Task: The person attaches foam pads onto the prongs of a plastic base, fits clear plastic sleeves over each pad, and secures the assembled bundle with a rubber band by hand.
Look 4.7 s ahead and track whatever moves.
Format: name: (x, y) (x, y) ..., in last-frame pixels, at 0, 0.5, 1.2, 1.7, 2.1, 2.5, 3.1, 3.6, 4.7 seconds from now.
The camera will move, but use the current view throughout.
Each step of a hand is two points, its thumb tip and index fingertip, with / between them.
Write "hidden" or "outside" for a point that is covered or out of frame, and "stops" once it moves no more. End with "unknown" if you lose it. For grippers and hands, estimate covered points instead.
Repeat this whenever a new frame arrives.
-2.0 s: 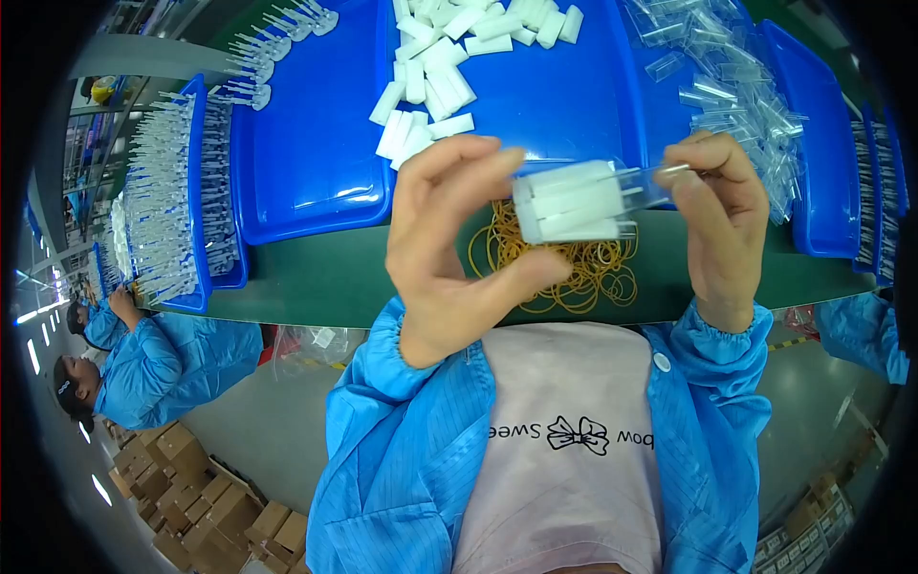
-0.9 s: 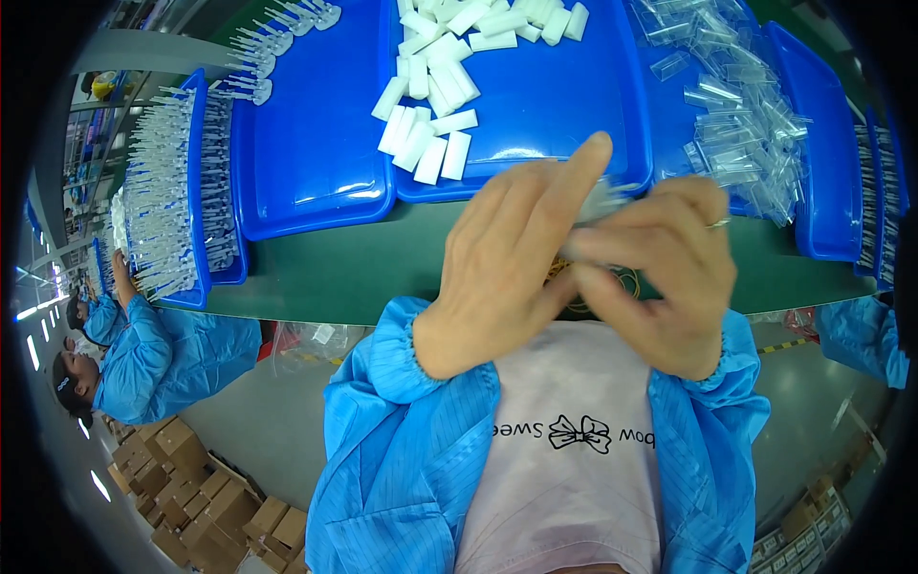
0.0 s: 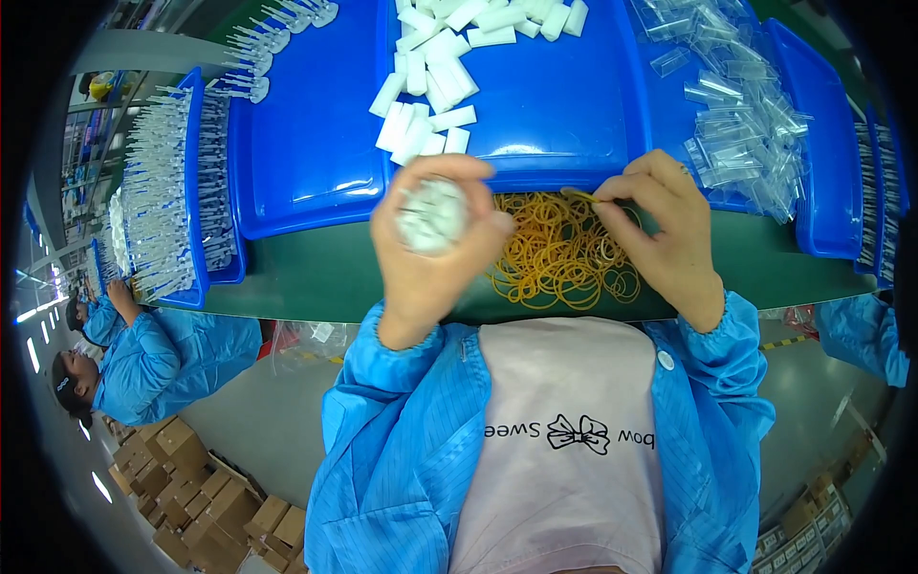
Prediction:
assembled foam and sleeve bundle: (432, 215) (577, 259) (479, 233) (562, 240) (581, 223) (556, 215) (565, 226) (541, 226) (549, 214)
yellow rubber band: (579, 197) (657, 158) (580, 289) (585, 245) (585, 237) (556, 220) (566, 247) (539, 249) (547, 235)
left hand: (505, 223)/(480, 170) (609, 294)/(625, 172) (567, 285)/(529, 218) (571, 228)/(557, 133) (568, 281)/(566, 138) (547, 256)/(497, 118) (562, 304)/(500, 123) (514, 320)/(458, 115) (509, 189)/(549, 143)
right hand: (607, 208)/(611, 200) (700, 195)/(654, 170) (674, 367)/(683, 331) (568, 285)/(557, 180) (577, 257)/(573, 203) (603, 296)/(609, 144) (588, 291)/(605, 158) (567, 295)/(591, 136) (571, 262)/(577, 164)

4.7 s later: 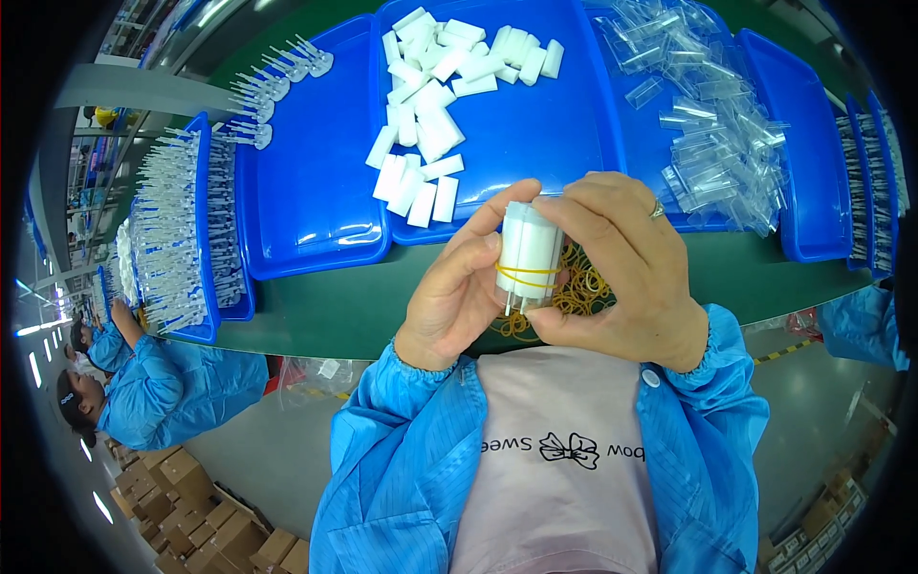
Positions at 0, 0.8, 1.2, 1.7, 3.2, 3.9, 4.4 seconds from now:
assembled foam and sleeve bundle: (528, 255) (520, 252) (535, 266) (517, 248) outside stops
yellow rubber band: (526, 274) (520, 275) (533, 292) (530, 271) outside outside hidden
pronged plastic base: hidden hidden hidden hidden (260, 147) (436, 271) (512, 311)
white foam pad: hidden hidden hidden hidden hidden (549, 116) (626, 241)
left hand: (492, 234)/(530, 186) (480, 230)/(522, 185) (489, 237)/(542, 195) (462, 241)/(507, 183) (264, 160)/(251, 141) (442, 295)/(420, 276) (499, 345)/(489, 329)
right hand: (552, 296)/(548, 209) (550, 309)/(549, 205) (550, 318)/(549, 213) (547, 339)/(567, 170) (579, 77)/(562, 75) (570, 126)/(546, 106) (642, 207)/(631, 218)

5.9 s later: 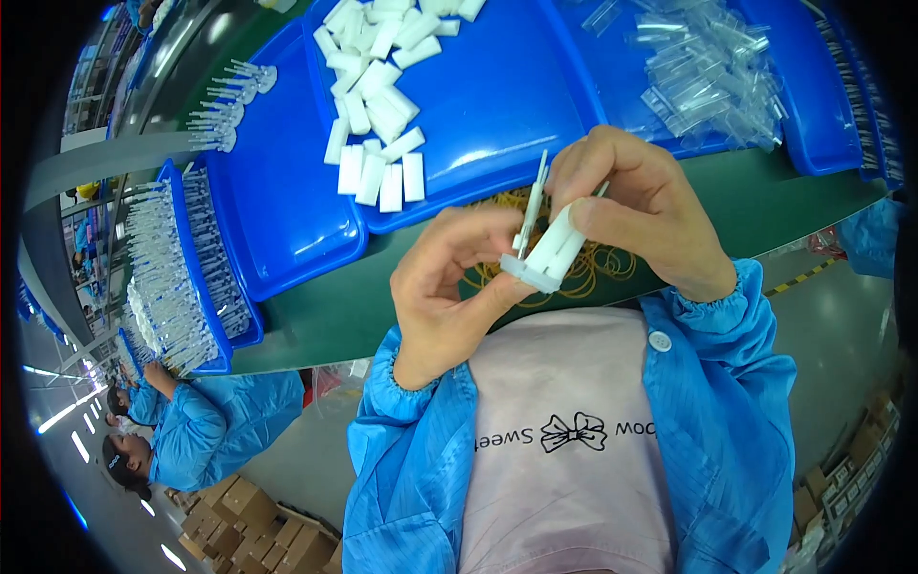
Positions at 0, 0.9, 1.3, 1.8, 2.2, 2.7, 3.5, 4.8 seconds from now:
pronged plastic base: (538, 258) (475, 250) (482, 247) (493, 262) (533, 263) (529, 234) (493, 214) (493, 221)
white foam pad: (558, 243) (482, 229) (500, 223) (514, 237) (553, 247) hidden hidden hidden
white foam pad: hidden (487, 59) (516, 107) (512, 140) (538, 177) (532, 208) (506, 193) (511, 200)
white foam pad: hidden hidden (469, 54) (469, 54) (469, 54) (469, 54) hidden (497, 122)
left hand: (536, 282)/(508, 214) (476, 285)/(442, 230) (465, 280)/(451, 247) (471, 291)/(461, 257) (514, 292)/(521, 275) (514, 264)/(494, 220) (473, 238)/(472, 213) (485, 254)/(490, 227)
right hand: (577, 209)/(572, 204) (509, 58)/(457, 41) (547, 112)/(515, 91) (556, 122)/(519, 108) (556, 119)/(515, 91) (552, 139)/(513, 117) (522, 47)/(497, 24) (481, 83)/(474, 94)

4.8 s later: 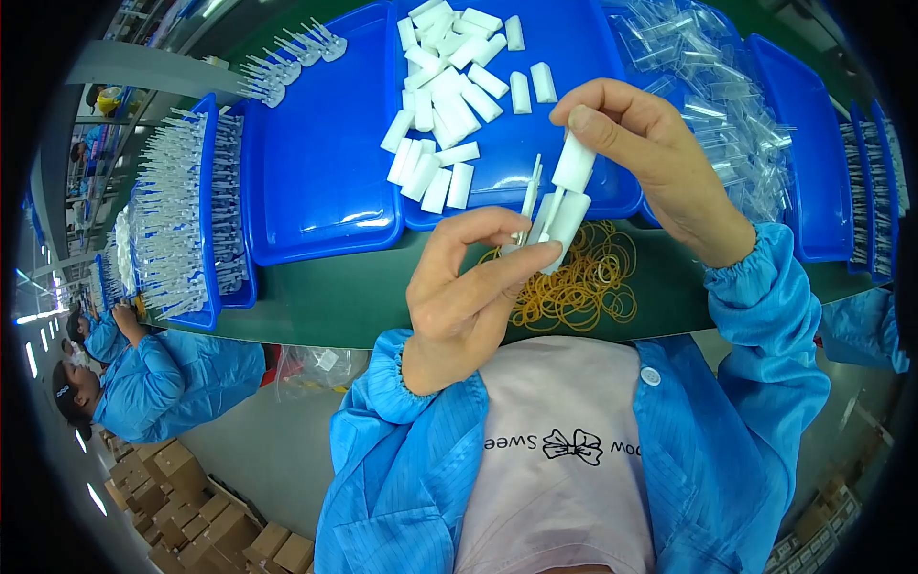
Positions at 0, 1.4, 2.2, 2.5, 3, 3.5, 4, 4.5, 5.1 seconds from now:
pronged plastic base: (545, 241) (479, 195) (532, 244) (544, 264) (552, 263) (558, 273) (550, 267) (543, 261) (545, 244)
white foam pad: (575, 158) (483, 171) (549, 222) (563, 242) (574, 244) hidden hidden hidden hidden
white foam pad: (544, 82) hidden (547, 115) (563, 125) (569, 167) (564, 251) (553, 258) (548, 250) (561, 235)
left hand: (527, 269)/(546, 245) (467, 222)/(461, 195) (516, 279)/(515, 256) (525, 295)/(524, 274) (529, 297)/(537, 276) (538, 297)/(526, 267) (532, 295)/(505, 254) (522, 282)/(499, 255) (518, 261)/(510, 233)
right hand: (577, 122)/(560, 128) (563, 96)/(550, 82) (568, 81)/(546, 53) (587, 89)/(550, 69) (582, 136)/(557, 126) (575, 215)/(575, 216) (563, 227)/(568, 225) (554, 234)/(558, 219) (567, 251)/(559, 226)

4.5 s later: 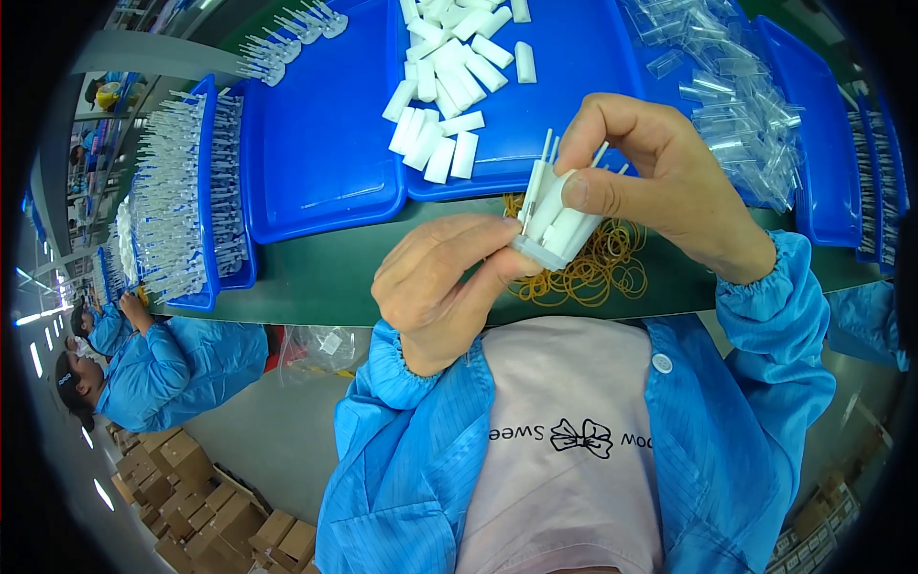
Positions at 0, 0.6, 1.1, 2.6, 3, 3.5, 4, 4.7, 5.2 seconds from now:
pronged plastic base: (552, 227) (554, 209) (545, 197) (556, 203) (567, 221) (573, 216) (539, 191) (550, 183) (570, 211)
white foam pad: (558, 211) (572, 196) (560, 180) hidden hidden hidden hidden hidden hidden
white foam pad: (525, 62) (525, 62) (525, 62) (557, 173) (574, 210) (580, 208) hidden hidden hidden
clear plastic sleeve: hidden hidden hidden hidden hidden hidden hidden (695, 107) (681, 176)
left hand: (530, 251)/(506, 221) (525, 229)/(516, 198) (521, 219)/(511, 192) (530, 245)/(536, 220) (549, 257)/(510, 224) (543, 241)/(503, 175) (530, 220)/(507, 154) (524, 206)/(518, 150) (557, 234)/(549, 175)
right hand: (564, 195)/(567, 182) (578, 215)/(568, 189) (566, 179)/(544, 160) (559, 124)/(569, 139) (573, 182)/(581, 178) (589, 183)/(596, 172) (636, 117)/(631, 87) (691, 110)/(679, 63) (686, 206)/(714, 114)

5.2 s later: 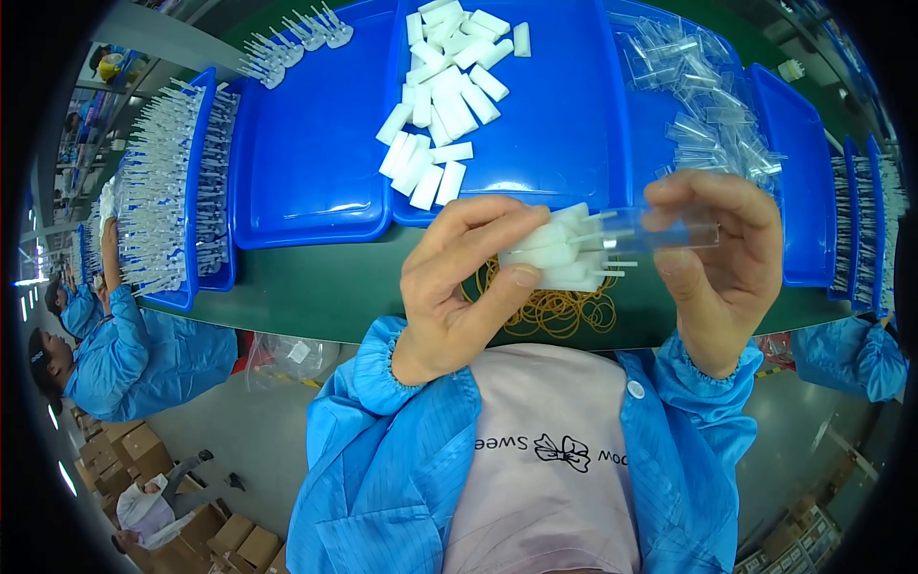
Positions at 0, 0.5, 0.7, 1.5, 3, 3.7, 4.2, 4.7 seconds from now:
pronged plastic base: (551, 251) (550, 258) (551, 251) (539, 247) (539, 251) (562, 224) (574, 234) (588, 247)
clear plastic sleeve: (660, 230) (636, 254) (628, 257) (621, 248) (610, 233) (635, 227) (623, 249) (612, 270)
left hand: (537, 272)/(535, 215) (535, 271)/(543, 221) (545, 275)/(546, 226) (528, 272)/(553, 243) (536, 260)/(540, 229) (536, 241)/(509, 162) (553, 269)/(538, 212) (562, 290)/(534, 202)
right hand: (661, 257)/(698, 174) (642, 274)/(660, 226) (640, 281)/(655, 231) (638, 226)/(649, 265) (627, 242)/(624, 189) (659, 230)/(673, 201) (669, 241)/(680, 227) (645, 270)/(668, 253)

